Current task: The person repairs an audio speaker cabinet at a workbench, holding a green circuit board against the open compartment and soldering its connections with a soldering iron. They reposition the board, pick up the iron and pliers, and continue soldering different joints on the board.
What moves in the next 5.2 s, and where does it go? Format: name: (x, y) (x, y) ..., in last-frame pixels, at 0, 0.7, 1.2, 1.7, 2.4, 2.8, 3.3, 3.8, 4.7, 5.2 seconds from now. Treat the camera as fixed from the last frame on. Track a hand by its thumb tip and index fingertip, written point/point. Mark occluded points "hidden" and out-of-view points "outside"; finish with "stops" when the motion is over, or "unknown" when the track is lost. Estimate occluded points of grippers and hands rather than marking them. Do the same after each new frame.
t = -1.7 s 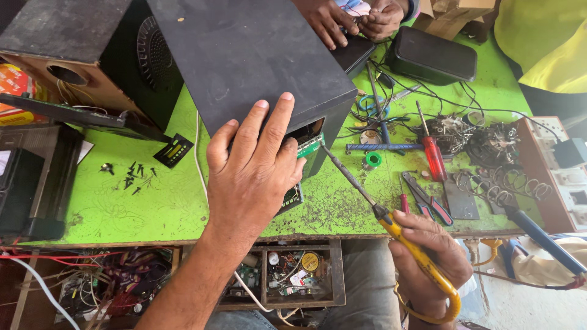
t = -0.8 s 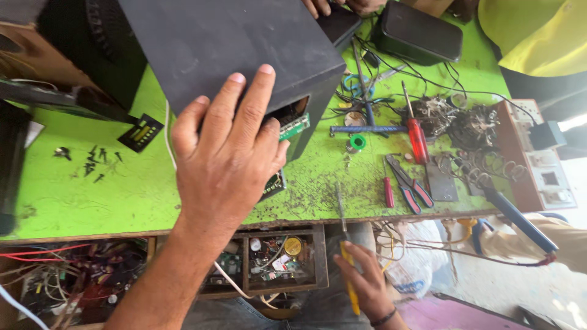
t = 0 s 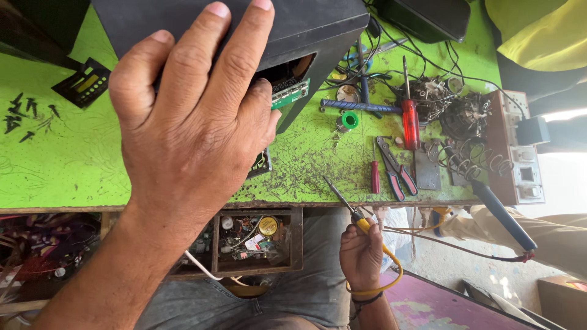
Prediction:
yellow soldering iron: (361, 223) (314, 272) (255, 262) (257, 250) (259, 244) (259, 246) stops
red and black pliers: (395, 170) (395, 170) (393, 174) (429, 169) (400, 196) (345, 205) (307, 191) stops
narrow green circuit board with display: (285, 95) (268, 100) stops
left hand: (237, 100)/(237, 104) (293, 282)/(316, 271) (264, 267)/(253, 263) (258, 259)/(260, 261) (261, 254)/(261, 262) (266, 253)/(265, 264) (267, 253)/(265, 263) (267, 255)/(273, 255) stops
right hand: (376, 228)/(368, 220) (298, 287)/(319, 287) (387, 193)/(403, 185) (422, 184)/(414, 182) (421, 210)/(392, 230) (346, 223)/(351, 215) (317, 209)/(338, 207) (313, 209)/(336, 207) stops

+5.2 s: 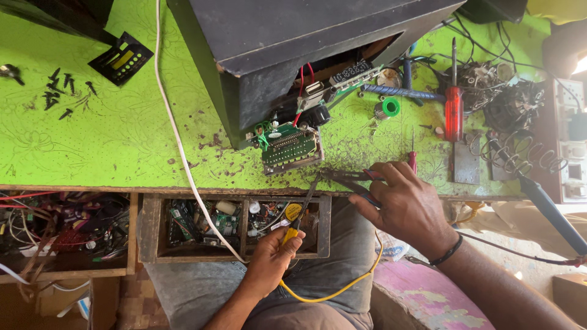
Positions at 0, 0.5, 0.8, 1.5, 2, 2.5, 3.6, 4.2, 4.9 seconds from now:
left hand: (300, 239)/(304, 242) (299, 239)/(303, 243) (297, 240)/(303, 239) (294, 239)/(303, 242) (294, 240)/(302, 245) (298, 240)/(295, 251) (296, 240)/(297, 247) stops

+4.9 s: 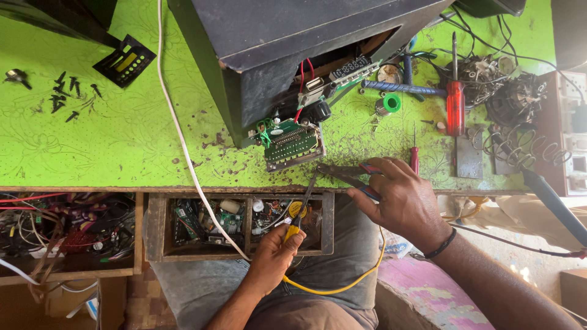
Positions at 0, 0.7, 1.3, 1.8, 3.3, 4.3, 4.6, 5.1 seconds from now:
yellow soldering iron: (293, 231) (293, 231) (294, 231) (298, 241) (460, 101) (416, 223) (404, 219) (406, 220)
red and black pliers: (351, 176) (351, 175) (351, 178) (425, 158) (450, 156) stops
green solder spool: (389, 104) (389, 104) (389, 104) (389, 104) (412, 111) (308, 202) (337, 184) (351, 185)
left hand: (301, 237)/(304, 242) (301, 236)/(305, 239) (301, 235)/(306, 237) (311, 245)/(310, 247) (398, 121)/(401, 110) (326, 200)/(323, 201) (348, 181)/(339, 179) (350, 185)/(342, 179)
right hand: (351, 192)/(373, 192) (352, 193)/(375, 189) (353, 190)/(371, 183) (413, 165)/(423, 171) (485, 108)/(478, 98) (436, 234)/(431, 223) (426, 224)/(413, 216) (427, 227)/(418, 219)

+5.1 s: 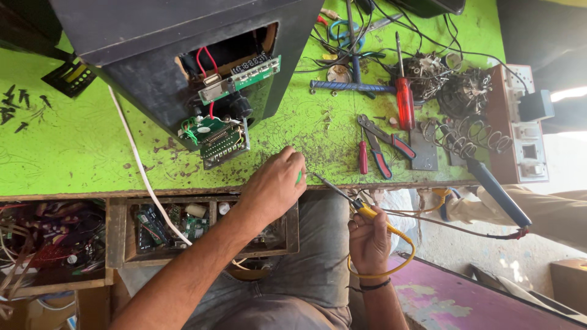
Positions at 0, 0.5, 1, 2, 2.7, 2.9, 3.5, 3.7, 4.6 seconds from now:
yellow soldering iron: (365, 211) (366, 212) (367, 211) (353, 209) (353, 211) (363, 216) stops
green solder spool: (298, 177) (300, 177) (302, 177) (293, 175) hidden hidden hidden hidden (286, 146)
left hand: (304, 178)/(296, 173) (306, 176)/(298, 173) (306, 175)/(299, 174) (301, 173)/(297, 170) (299, 160)/(299, 155) (304, 150)/(298, 134) (296, 142)/(292, 139) stops
right hand: (385, 216)/(376, 209) (384, 218)/(377, 210) (385, 218)/(377, 210) (372, 211)/(355, 209) (373, 213)/(355, 210) (380, 218)/(363, 213) stops

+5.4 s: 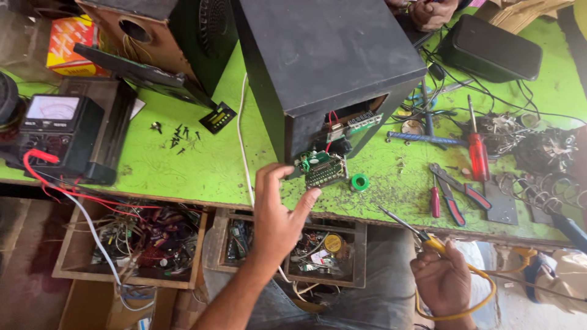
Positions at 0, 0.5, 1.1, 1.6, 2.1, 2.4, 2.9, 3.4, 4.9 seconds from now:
yellow soldering iron: (433, 243) (430, 249) (439, 245) (444, 234) (488, 180) (453, 155) (463, 156) (472, 218) (466, 159)
wide green circuit board with faceplate: (323, 171) (330, 181) (316, 178) (327, 181) (320, 183) (322, 186) (318, 186) (317, 186) (320, 176)
left hand: (319, 189)/(291, 166) (318, 201)/(307, 169) (317, 203)/(300, 167) (310, 187)/(332, 169) (336, 206)/(300, 154) (338, 216)/(296, 153) (332, 217)/(294, 153) (334, 221)/(293, 154) (278, 173)/(263, 159)
right hand: (453, 246)/(441, 244) (448, 250)/(438, 247) (459, 242)/(442, 241) (465, 235)/(451, 232) (502, 196)/(499, 187) (469, 155)/(467, 155) (477, 160)/(472, 153) (495, 227)/(486, 226) (479, 163)/(476, 161)

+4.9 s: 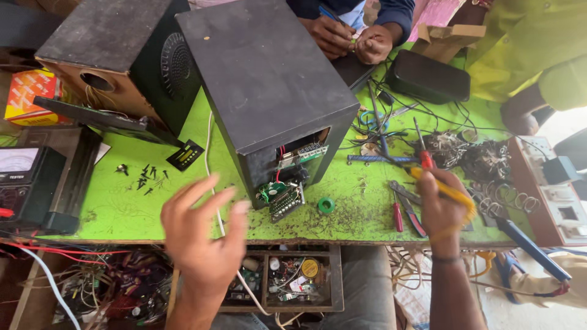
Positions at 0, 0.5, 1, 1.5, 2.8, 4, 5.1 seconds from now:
yellow soldering iron: (417, 173) (439, 236) (408, 203) (395, 201) (403, 196) (412, 189) (433, 252)
left hand: (244, 204)/(228, 193) (298, 170)/(289, 155) (302, 161)/(293, 149) (300, 163)/(294, 153) (300, 162)/(301, 154) (300, 161)/(293, 152) (303, 160)/(290, 154)
right hand: (428, 176)/(427, 175) (465, 242)/(446, 233) (438, 215)/(416, 203) (421, 208)/(405, 196) (424, 208)/(418, 190) (448, 183)/(423, 180) (468, 267)/(447, 254)

